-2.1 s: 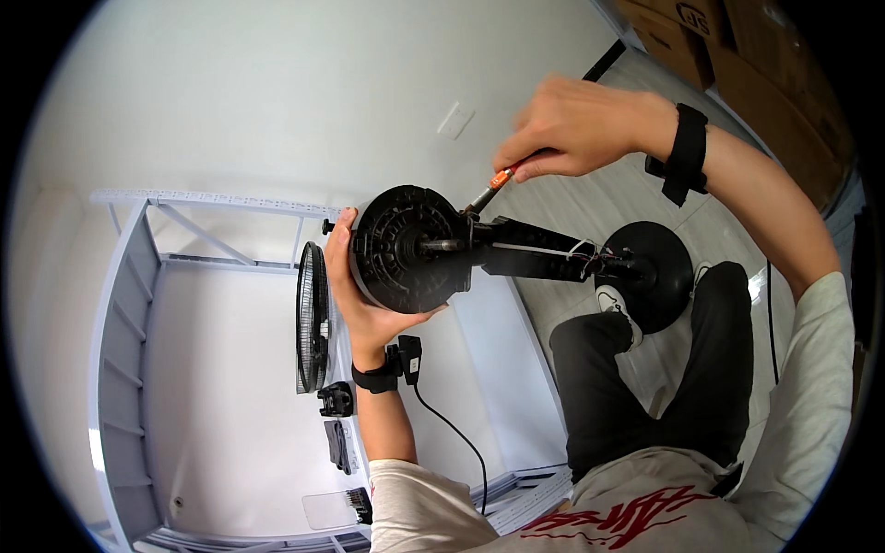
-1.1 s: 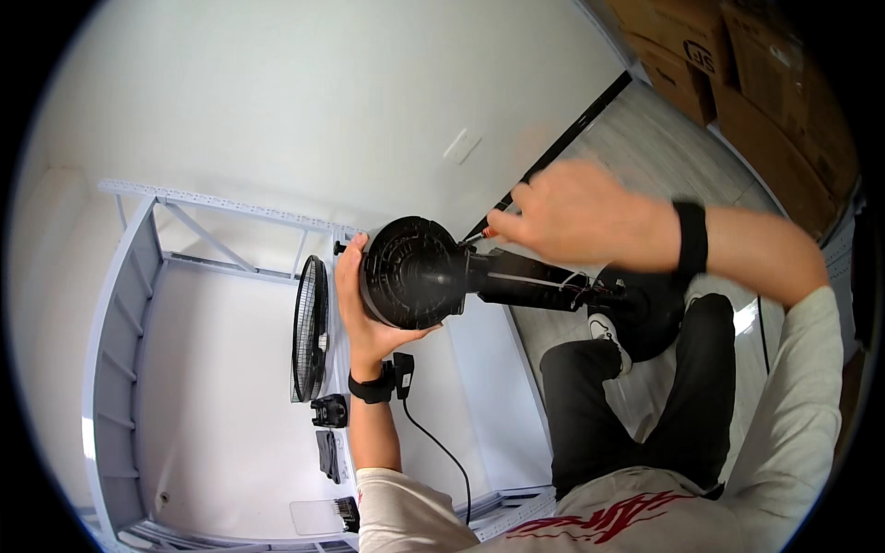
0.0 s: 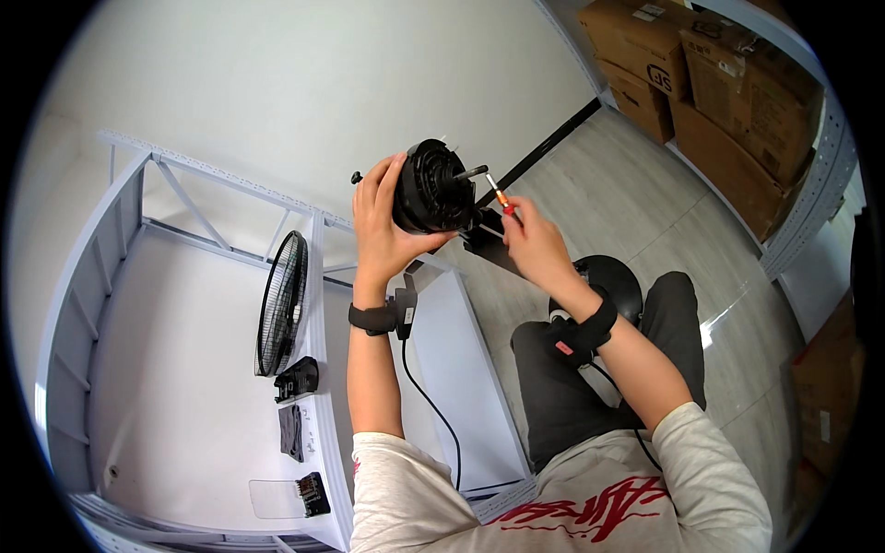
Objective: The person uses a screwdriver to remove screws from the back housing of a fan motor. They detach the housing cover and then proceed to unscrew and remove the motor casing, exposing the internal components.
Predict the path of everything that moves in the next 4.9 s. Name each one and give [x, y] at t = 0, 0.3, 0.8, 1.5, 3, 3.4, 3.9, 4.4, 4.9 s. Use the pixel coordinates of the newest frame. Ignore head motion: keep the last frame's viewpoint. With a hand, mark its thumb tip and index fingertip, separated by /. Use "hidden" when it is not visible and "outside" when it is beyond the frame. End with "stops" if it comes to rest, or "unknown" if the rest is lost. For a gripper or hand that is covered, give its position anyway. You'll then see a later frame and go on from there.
red and black screwdriver: [509, 209] [498, 175] [498, 172] [512, 187] [510, 203] [523, 193] [520, 186] [508, 187] [512, 188]
small metal screwdriver bit: [488, 176] [480, 133] [486, 130] [499, 136] [504, 151] [496, 155] [476, 177] stops
left hand: [447, 230]/[403, 156] [445, 230]/[400, 156] [456, 230]/[405, 153] [461, 230]/[415, 143] [473, 229]/[405, 145] [464, 231]/[408, 146] [463, 234]/[403, 147] stops
right hand: [502, 224]/[508, 205] [479, 176]/[472, 182] [479, 183]/[478, 184] [486, 190]/[479, 184] [485, 204]/[479, 177] [510, 197]/[512, 178] [520, 190]/[514, 184] [518, 197]/[517, 185] [519, 198]/[516, 185]

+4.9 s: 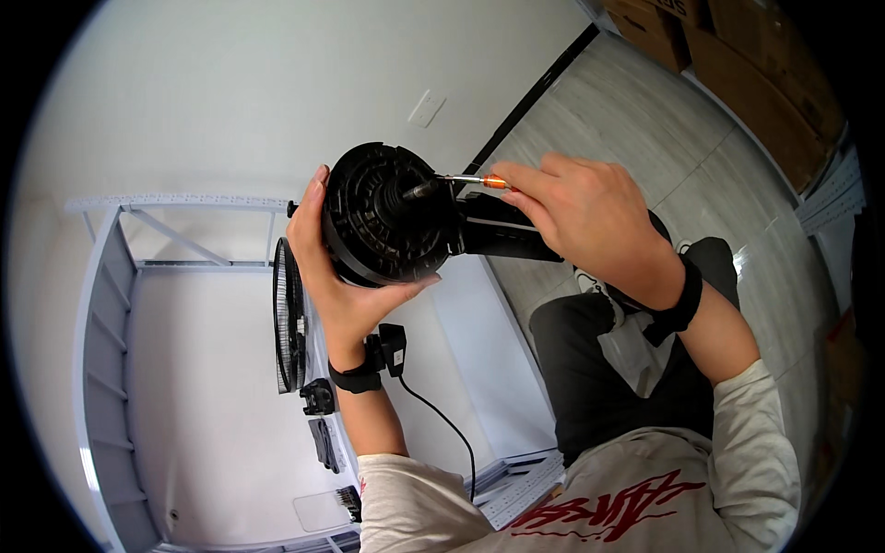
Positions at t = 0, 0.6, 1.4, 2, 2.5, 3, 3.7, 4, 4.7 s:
red and black screwdriver: [502, 182] [498, 184] [509, 191] [600, 207] [646, 254] [440, 312] [537, 263] [475, 315] [513, 296]
round black vented motor cover: [390, 212] [388, 214] [403, 205] [470, 201] [483, 178] [364, 294] [330, 277] [253, 310] [287, 313]
black cylindrical motor casing: [333, 235] [333, 240] [345, 248] [347, 228] [327, 253] stops
black pedestal fan stand with motor: [498, 229] [501, 232] [480, 240] [544, 263] [499, 255] stops
small metal screwdriver bit: [441, 177] [435, 180] [495, 116] [640, 110] [736, 138] [394, 236] [521, 192] [437, 278] hidden
left hand: [438, 269]/[319, 179] [434, 265]/[321, 181] [432, 256]/[328, 184] [404, 247]/[312, 194] [388, 318]/[314, 282] [338, 363]/[312, 327] [328, 336]/[305, 326] [260, 340]/[249, 337] [284, 299]/[260, 296]
right hand: [514, 196]/[507, 175] [503, 200]/[492, 180] [474, 190]/[455, 183] [547, 208]/[542, 162] [571, 257]/[586, 161] [398, 330]/[403, 289] [492, 266]/[492, 261] [445, 318]/[452, 320] [485, 308]/[486, 305]

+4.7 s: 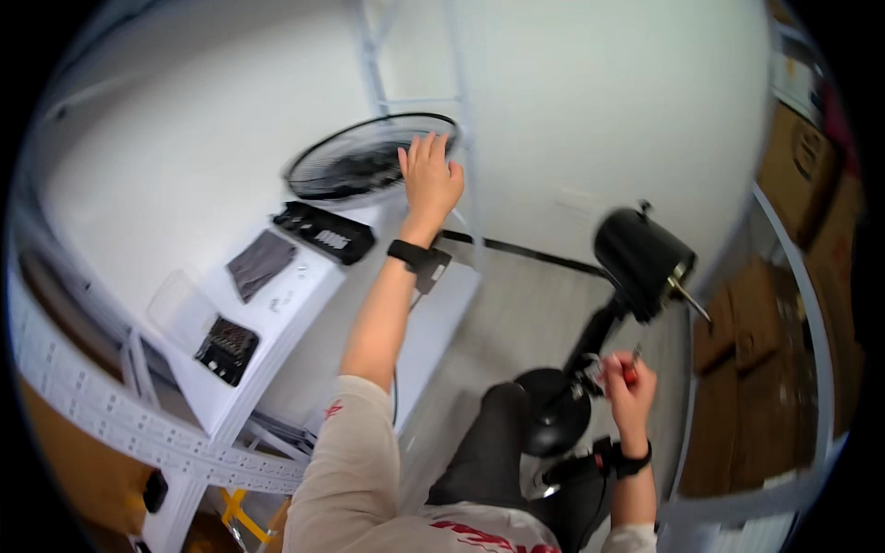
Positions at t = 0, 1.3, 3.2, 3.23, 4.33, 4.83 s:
red and black screwdriver: [631, 372] [657, 344] [633, 330] [634, 331] [616, 316] [608, 322]
black pedestal fan stand with motor: [597, 332] [601, 337] [595, 332] [596, 333] [623, 307] [623, 311]
small metal screwdriver bit: hidden [680, 306] hidden hidden hidden [584, 298]
left hand: [451, 164]/[442, 136] [662, 306]/[629, 210] [622, 189]/[622, 196] [625, 189]/[625, 198] [633, 192]/[632, 195] [630, 195]/[631, 197]
right hand: [608, 362]/[603, 360] [645, 327]/[652, 310] [621, 312]/[620, 308] [622, 312]/[622, 308] [611, 307]/[621, 303] [608, 311]/[615, 307]

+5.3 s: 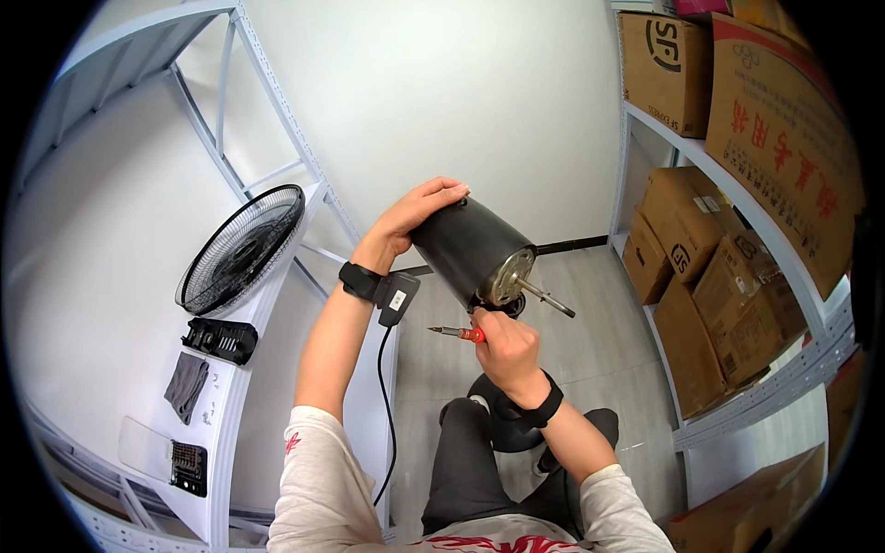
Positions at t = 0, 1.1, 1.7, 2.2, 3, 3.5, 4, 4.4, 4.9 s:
red and black screwdriver: [476, 335] [478, 328] [450, 354] [464, 370] [580, 348] [520, 353] [502, 346] [501, 357] [504, 332]
black cylindrical motor casing: [470, 250] [411, 218] [260, 194] [212, 247] [266, 204] stops
black pedestal fan stand with motor: [498, 307] [509, 303] [488, 328] [488, 328] [488, 328] [495, 338] [490, 325] [489, 335] [475, 324]
small metal screwdriver bit: [434, 329] [440, 317] [422, 343] [436, 363] [588, 309] hidden hidden hidden [511, 298]
left hand: [462, 191]/[467, 193] [382, 179]/[393, 183] [208, 217]/[224, 215] [195, 262]/[198, 261] [496, 312]/[466, 261] [501, 321]/[507, 288] [503, 325]/[507, 299] [505, 326]/[500, 295] [485, 279]/[459, 269]
right hand: [483, 325]/[477, 312] [471, 314]/[473, 307] [438, 350]/[433, 339] [455, 366]/[451, 358] [562, 333]/[550, 340] [502, 345]/[499, 346] [481, 341]/[490, 340] [480, 352]/[486, 352] [485, 327]/[485, 326]

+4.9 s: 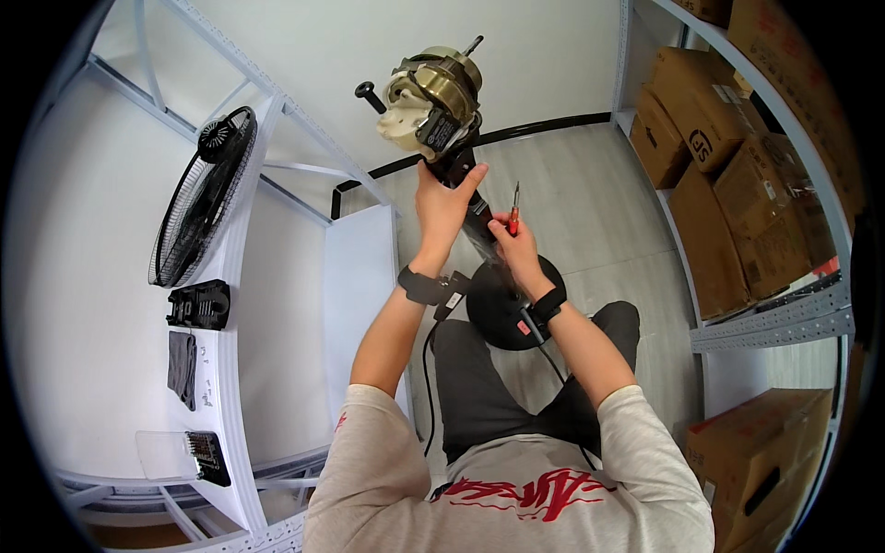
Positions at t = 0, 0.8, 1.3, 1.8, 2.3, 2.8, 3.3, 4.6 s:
red and black screwdriver: [513, 225] [519, 231] [543, 226] [551, 223] [574, 210] [563, 169] [565, 183] [265, 409]
black pedestal fan stand with motor: [478, 221] [484, 232] [507, 238] [515, 228] [503, 219] [506, 230] [513, 234] [513, 234]
small metal screwdriver bit: [517, 185] [524, 189] [540, 184] [545, 181] [571, 162] [518, 116] [506, 117] [185, 447]
left hand: [485, 166]/[450, 157] [492, 195]/[473, 178] [508, 198]/[473, 181] [523, 187]/[491, 167] [493, 191]/[464, 165] [454, 127]/[419, 70] [455, 109]/[449, 72] [181, 453]/[182, 441]
right hand: [490, 222]/[490, 221] [494, 225]/[498, 223] [520, 224]/[517, 214] [530, 215]/[528, 220] [563, 217]/[570, 193] [566, 192]/[572, 157] [570, 210]/[569, 185] [275, 416]/[266, 408]

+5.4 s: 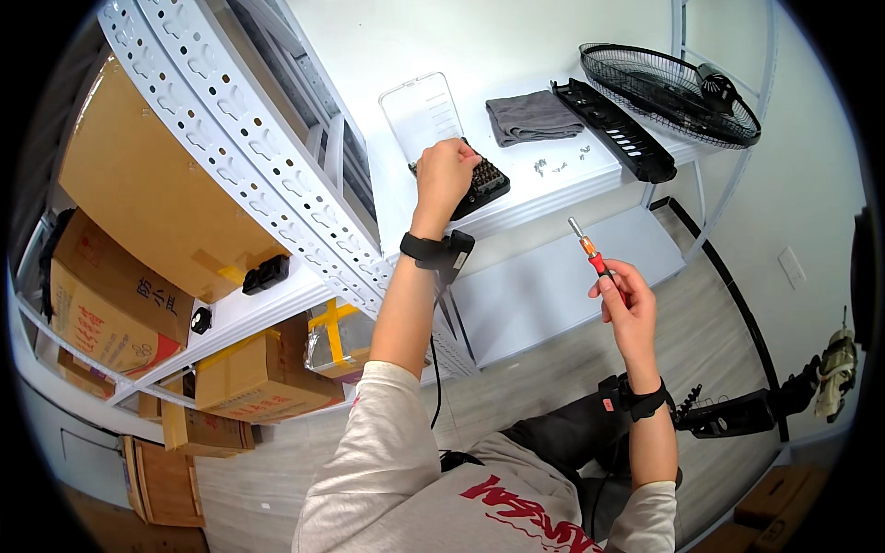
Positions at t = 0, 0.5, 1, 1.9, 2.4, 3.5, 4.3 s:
red and black screwdriver: [595, 259] [603, 263] [613, 264] [623, 272] [677, 282] [764, 496] [814, 455]
small metal screwdriver bit: hidden hidden hidden hidden [632, 187] [797, 455] [838, 404]
left hand: [476, 159]/[468, 158] [474, 163]/[467, 161] [466, 160]/[464, 161] [479, 159]/[481, 161] [616, 160]/[623, 157] [804, 452]/[804, 453] unknown

